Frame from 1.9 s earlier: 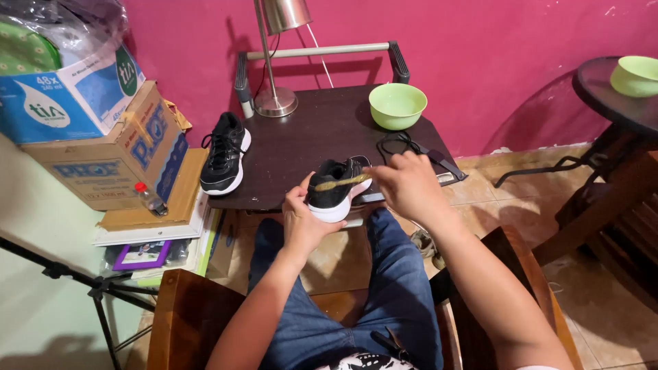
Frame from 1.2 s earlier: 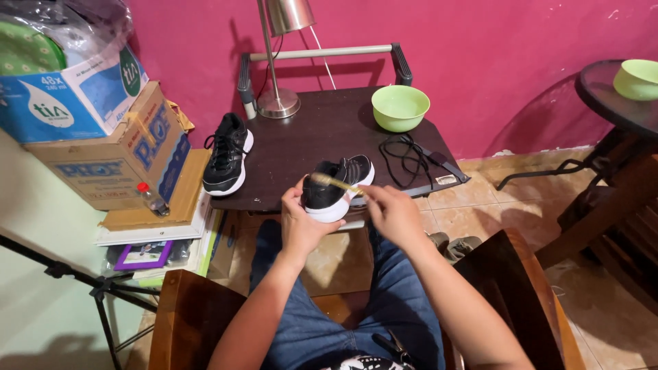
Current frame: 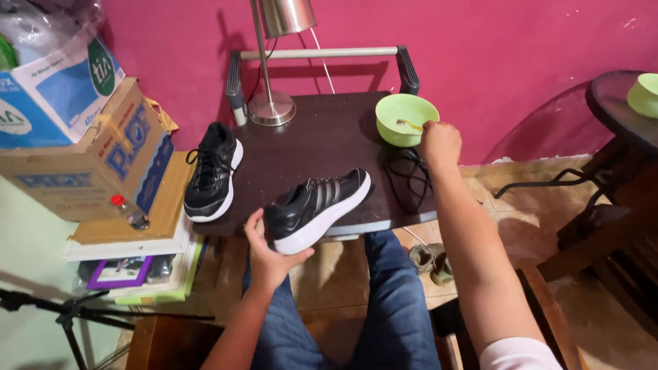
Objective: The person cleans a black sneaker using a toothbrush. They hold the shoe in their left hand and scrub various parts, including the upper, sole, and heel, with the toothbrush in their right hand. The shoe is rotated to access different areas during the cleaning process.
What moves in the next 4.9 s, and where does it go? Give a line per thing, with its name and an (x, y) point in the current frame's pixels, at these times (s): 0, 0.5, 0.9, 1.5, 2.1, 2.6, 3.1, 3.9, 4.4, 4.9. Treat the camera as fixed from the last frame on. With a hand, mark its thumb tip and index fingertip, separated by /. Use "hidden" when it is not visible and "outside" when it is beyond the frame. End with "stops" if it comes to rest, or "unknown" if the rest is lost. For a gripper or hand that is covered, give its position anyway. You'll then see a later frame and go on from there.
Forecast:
black sneaker with white sole: (318, 210) (313, 207) (313, 208) (319, 208) (326, 209) (328, 220) (333, 220) (332, 223) (333, 224) (320, 227)
yellow toothbrush: (413, 126) (414, 112) (451, 86) (437, 111) (348, 189) (351, 214) (333, 227) (338, 233) (339, 235) (336, 239)
left hand: (314, 253)/(258, 211) (304, 253)/(258, 214) (306, 254)/(260, 217) (315, 254)/(267, 209) (333, 256)/(281, 209) (343, 261)/(286, 215) (351, 262)/(293, 213) (344, 270)/(290, 223) (347, 265)/(294, 218) (340, 265)/(292, 216)
right hand: (427, 132)/(425, 131) (432, 126)/(428, 117) (460, 113)/(462, 97) (449, 136)/(448, 126) (373, 202)/(366, 192) (375, 232)/(367, 223) (361, 245)/(356, 236) (359, 256)/(356, 246) stops

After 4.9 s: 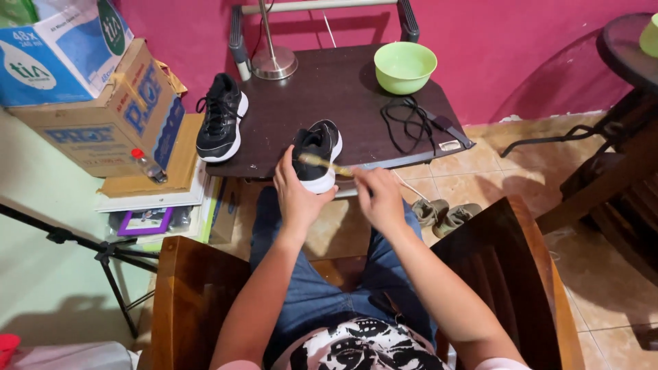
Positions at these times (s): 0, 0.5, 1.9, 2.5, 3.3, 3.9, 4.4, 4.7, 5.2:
black sneaker with white sole: (316, 155) (314, 156) (317, 156) (316, 155) (307, 157) (300, 156) (304, 155) (304, 153) (317, 142)
yellow toothbrush: (331, 166) (340, 155) (333, 167) (341, 172) (315, 174) (328, 170) (339, 170) (337, 168) (348, 162)
left hand: (335, 191)/(289, 144) (335, 191)/(286, 146) (338, 191)/(287, 142) (336, 189)/(286, 142) (326, 191)/(272, 148) (316, 188)/(254, 142) (324, 188)/(267, 137) (323, 184)/(265, 133) (343, 172)/(290, 124)
right hand: (356, 181)/(351, 173) (360, 175)/(354, 166) (362, 174)/(355, 166) (366, 181)/(358, 174) (339, 187)/(333, 178) (351, 184)/(346, 176) (363, 179)/(357, 171) (368, 169)/(357, 163) (384, 166)/(374, 158)

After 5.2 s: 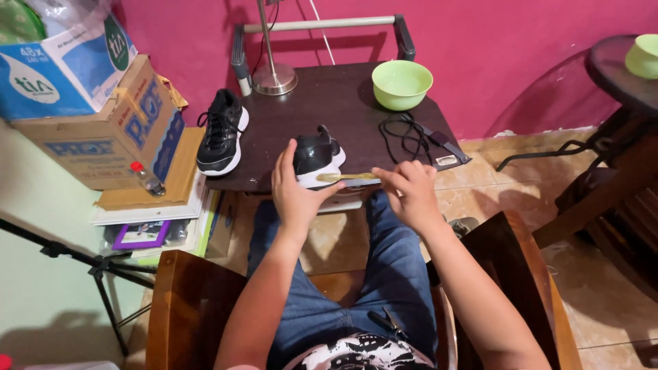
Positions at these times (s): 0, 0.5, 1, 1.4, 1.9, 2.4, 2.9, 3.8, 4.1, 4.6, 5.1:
black sneaker with white sole: (318, 157) (315, 156) (325, 155) (323, 154) (310, 154) (302, 158) (295, 167) (288, 168) (289, 172) (294, 175) (300, 174)
yellow toothbrush: (349, 177) (342, 179) (346, 179) (350, 178) (337, 178) (344, 164) (328, 179) (319, 184) (337, 171) (317, 190) (313, 203)
left hand: (343, 187)/(292, 140) (342, 183)/(290, 138) (351, 182)/(305, 138) (349, 181)/(300, 138) (341, 176)/(281, 139) (328, 180)/(266, 148) (317, 197)/(252, 165) (308, 200)/(244, 177) (303, 208)/(241, 181) (304, 215)/(246, 182) (311, 211)/(256, 170)
right hand: (383, 181)/(373, 173) (371, 189)/(365, 182) (385, 181)/(377, 179) (387, 186)/(380, 178) (367, 185)/(359, 177) (364, 177)/(357, 169) (347, 193)/(343, 186) (339, 196)/(333, 190) (355, 186)/(350, 179) (336, 203)/(330, 197) (338, 210)/(332, 202)

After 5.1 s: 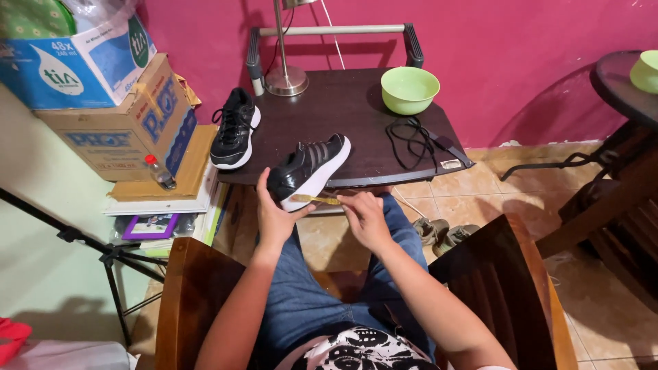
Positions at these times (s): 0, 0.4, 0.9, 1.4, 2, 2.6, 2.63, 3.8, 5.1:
black sneaker with white sole: (308, 171) (309, 173) (317, 173) (318, 176) (315, 175) (319, 171) (320, 171) (306, 170) (325, 187)
yellow toothbrush: (319, 199) (311, 203) (332, 174) (336, 189) (360, 171) (368, 171) (366, 172) (337, 193) (356, 177)
left hand: (317, 206)/(266, 165) (317, 211)/(266, 169) (325, 210)/(281, 163) (326, 214)/(281, 167) (317, 216)/(270, 173) (312, 211)/(282, 159) (312, 210)/(281, 159) (297, 213)/(262, 175) (288, 225)/(290, 183)
right hand: (343, 207)/(338, 199) (336, 210)/(330, 203) (353, 190)/(348, 180) (351, 202)/(346, 193) (377, 190)/(376, 183) (381, 194)/(379, 186) (379, 198)/(375, 189) (361, 214)/(353, 201) (365, 202)/(364, 192)

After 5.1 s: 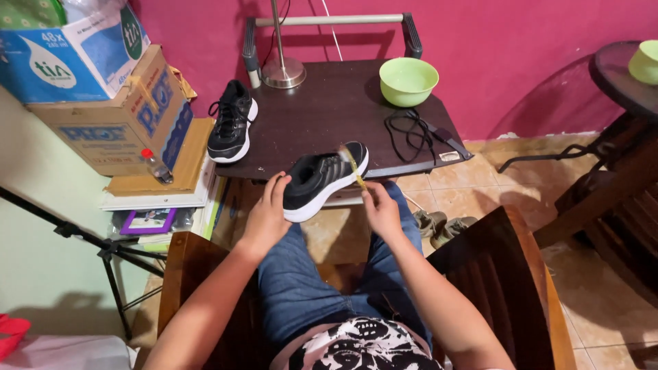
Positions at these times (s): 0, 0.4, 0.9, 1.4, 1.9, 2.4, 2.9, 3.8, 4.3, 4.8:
black sneaker with white sole: (324, 180) (326, 181) (322, 177) (317, 173) (316, 171) (311, 169) (312, 168) (324, 162) (326, 164) (331, 163)
yellow toothbrush: (355, 170) (351, 178) (343, 177) (347, 171) (318, 189) (350, 172) (334, 188) (341, 182) (332, 177) (337, 169)
left hand: (287, 218)/(288, 176) (286, 219)/(295, 178) (289, 215)/(285, 171) (292, 216)/(274, 168) (293, 215)/(271, 169) (299, 212)/(267, 169) (301, 212)/(267, 169) (328, 197)/(291, 147) (330, 201)/(292, 148) (336, 200)/(296, 148)
right hand: (364, 194)/(362, 184) (362, 203)/(359, 193) (352, 201)/(350, 190) (354, 195)/(353, 182) (335, 212)/(330, 198) (359, 199)/(358, 187) (347, 211)/(345, 200) (355, 208)/(351, 196) (346, 202)/(342, 189) (363, 193)/(357, 181)

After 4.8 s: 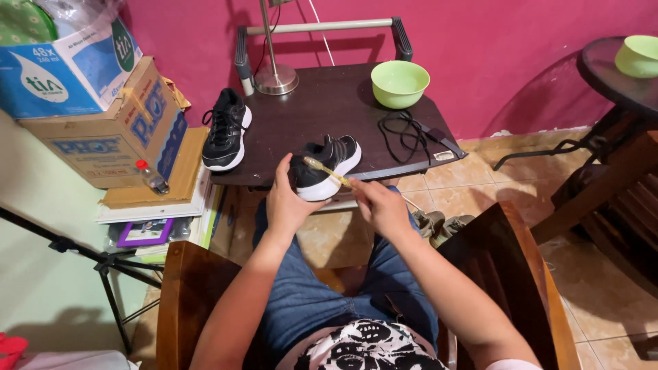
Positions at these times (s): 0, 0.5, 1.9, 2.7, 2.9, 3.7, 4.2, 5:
black sneaker with white sole: (324, 166) (329, 167) (307, 168) (310, 168) (308, 167) (304, 166) stops
yellow toothbrush: (331, 173) (342, 170) (349, 171) (332, 193) (341, 176) (348, 166) (354, 161) (342, 172)
left hand: (330, 203)/(289, 153) (334, 201)/(299, 149) (312, 205)/(270, 162) (313, 206)/(272, 163) (311, 206)/(268, 166) (307, 204)/(263, 168) (300, 205)/(256, 170) (301, 207)/(258, 172)
right hand: (357, 195)/(351, 184) (369, 193)/(370, 191) (362, 197)/(359, 186) (350, 218)/(344, 208) (357, 199)/(353, 189) (364, 189)/(359, 178) (369, 186)/(364, 173) (362, 193)/(356, 182)

